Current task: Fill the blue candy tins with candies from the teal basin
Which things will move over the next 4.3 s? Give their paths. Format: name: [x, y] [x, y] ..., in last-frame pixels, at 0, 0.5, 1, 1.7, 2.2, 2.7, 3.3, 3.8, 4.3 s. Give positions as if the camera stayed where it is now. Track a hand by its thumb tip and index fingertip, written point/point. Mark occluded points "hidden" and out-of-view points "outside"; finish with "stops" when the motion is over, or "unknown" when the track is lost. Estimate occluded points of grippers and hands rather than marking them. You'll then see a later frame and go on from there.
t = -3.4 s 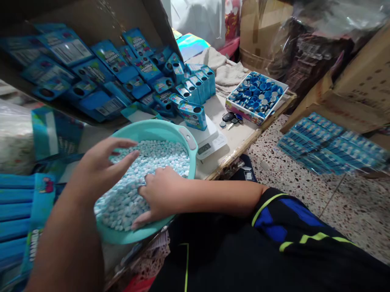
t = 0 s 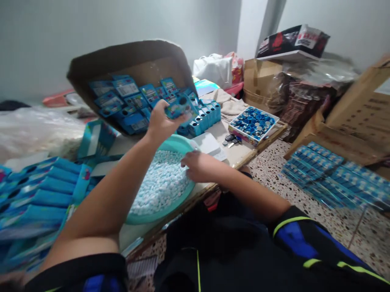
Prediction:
blue candy tin: [178, 108] [133, 154] [143, 167] [145, 166] [146, 165] [145, 166] [145, 166] [142, 165] [141, 169]
handful of blue and white candies: hidden hidden hidden [145, 143] [148, 148] [147, 148] [146, 151] [146, 151] [139, 155]
left hand: [187, 118]/[172, 114] [141, 156]/[128, 154] [148, 173]/[147, 161] [151, 173]/[150, 162] [152, 173]/[151, 162] [153, 172]/[151, 161] [153, 172]/[151, 161] [151, 171]/[147, 160] [150, 172]/[148, 161]
right hand: [183, 170]/[178, 166] [166, 207]/[156, 180] [164, 195]/[160, 183] [131, 134]/[143, 134] [129, 134]/[145, 139] [130, 132]/[143, 141] [130, 133]/[143, 144] [129, 130]/[144, 142] [122, 141]/[138, 149]

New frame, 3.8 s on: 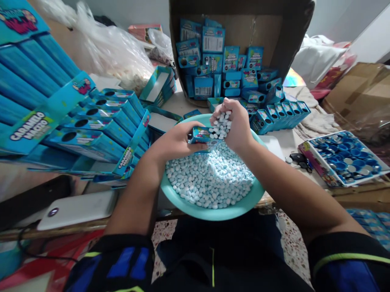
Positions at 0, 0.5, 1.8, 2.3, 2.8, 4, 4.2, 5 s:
blue candy tin: [204, 137] [202, 142] [200, 134] [197, 126] stops
handful of blue and white candies: [221, 126] [219, 128] [215, 129] [207, 118] hidden hidden hidden hidden
left hand: [212, 150]/[209, 134] [213, 152]/[210, 136] [209, 143]/[204, 129] [204, 133]/[198, 119] stops
right hand: [224, 89]/[222, 113] [216, 101]/[217, 120] [213, 101]/[214, 124] [210, 107]/[208, 113] [193, 121]/[202, 116] [205, 124]/[204, 128] [206, 123]/[204, 128] [198, 122]/[203, 115]

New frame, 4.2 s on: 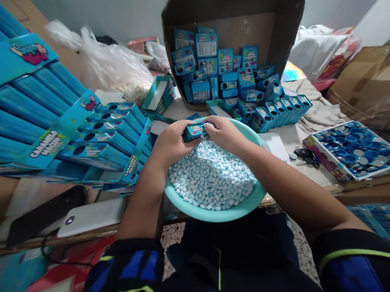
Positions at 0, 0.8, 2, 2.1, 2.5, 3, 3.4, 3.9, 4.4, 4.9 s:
blue candy tin: [196, 132] [196, 129] [195, 132] [194, 131] [194, 129] [197, 138] [195, 135] [193, 126] [189, 129] [186, 128]
left hand: [202, 138]/[198, 125] [201, 137]/[197, 123] [200, 138]/[197, 124] [200, 138]/[197, 124] [198, 135]/[193, 123] [200, 145]/[203, 132] [202, 141]/[202, 127] [197, 134]/[192, 120] [189, 125]/[184, 117] [175, 119]/[175, 116]
right hand: [204, 125]/[202, 130] [196, 124]/[200, 117] [205, 122]/[199, 124] [205, 122]/[199, 125] [211, 120]/[206, 120] [204, 137]/[200, 137] [203, 130]/[198, 128] [207, 123]/[196, 112] [197, 132]/[196, 120] [192, 133]/[194, 120]

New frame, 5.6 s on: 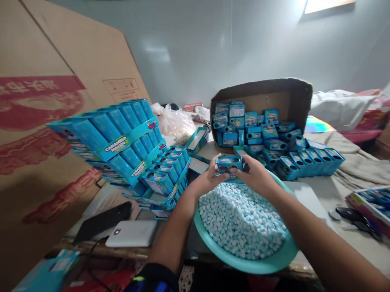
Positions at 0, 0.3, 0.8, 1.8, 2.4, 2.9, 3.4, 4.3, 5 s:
blue candy tin: [229, 165] [335, 166] [315, 185] [315, 185] [318, 187] [284, 176] [282, 179] [330, 178] [312, 183]
left hand: [231, 175]/[222, 158] [237, 193]/[232, 168] [236, 199]/[232, 189] unknown
right hand: [231, 168]/[239, 169] [337, 171]/[345, 171] [316, 189]/[327, 182] [364, 206]/[355, 207] [318, 200]/[332, 187] [295, 187]/[290, 172] [293, 190]/[283, 174] [316, 186]/[333, 176] [331, 189]/[330, 178]

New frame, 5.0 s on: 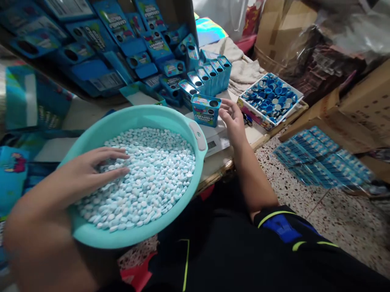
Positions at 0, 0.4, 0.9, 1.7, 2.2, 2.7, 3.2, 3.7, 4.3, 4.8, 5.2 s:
blue candy tin: [206, 110] [204, 109] [205, 110] [205, 110] [205, 110] [205, 110] [205, 110] [205, 110] [205, 110] [204, 110] [164, 125]
right hand: [217, 110]/[216, 99] [211, 114]/[214, 105] [213, 114]/[218, 99] [140, 194]/[141, 202] [209, 99]/[202, 98] [209, 99]/[204, 91] [136, 203]/[138, 193] [141, 195]/[143, 196] [144, 177]/[135, 176] [203, 116]/[207, 98] [180, 133]/[158, 115]

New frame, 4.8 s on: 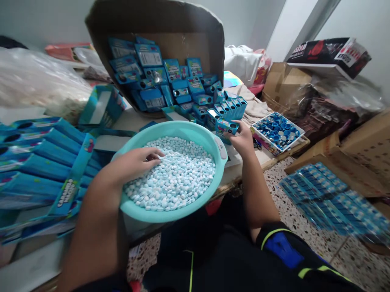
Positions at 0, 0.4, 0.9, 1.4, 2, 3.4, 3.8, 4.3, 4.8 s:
blue candy tin: [227, 130] [203, 134] [230, 128] [234, 129] [234, 129] [81, 143] [110, 129] [117, 136] [119, 146]
left hand: [163, 160]/[164, 158] [163, 162]/[165, 159] [164, 164]/[165, 159] [167, 163]/[162, 157] [168, 161]/[161, 158] [123, 133]/[132, 127] [128, 134]/[139, 132] [117, 134]/[140, 136] [107, 130]/[129, 132]
right hand: [225, 133]/[230, 122] [212, 141]/[201, 126] [224, 133]/[232, 121] [256, 130]/[256, 125] [250, 133]/[247, 136] [89, 159]/[67, 120] [105, 134]/[103, 107] [114, 134]/[104, 114] [107, 146]/[91, 123]

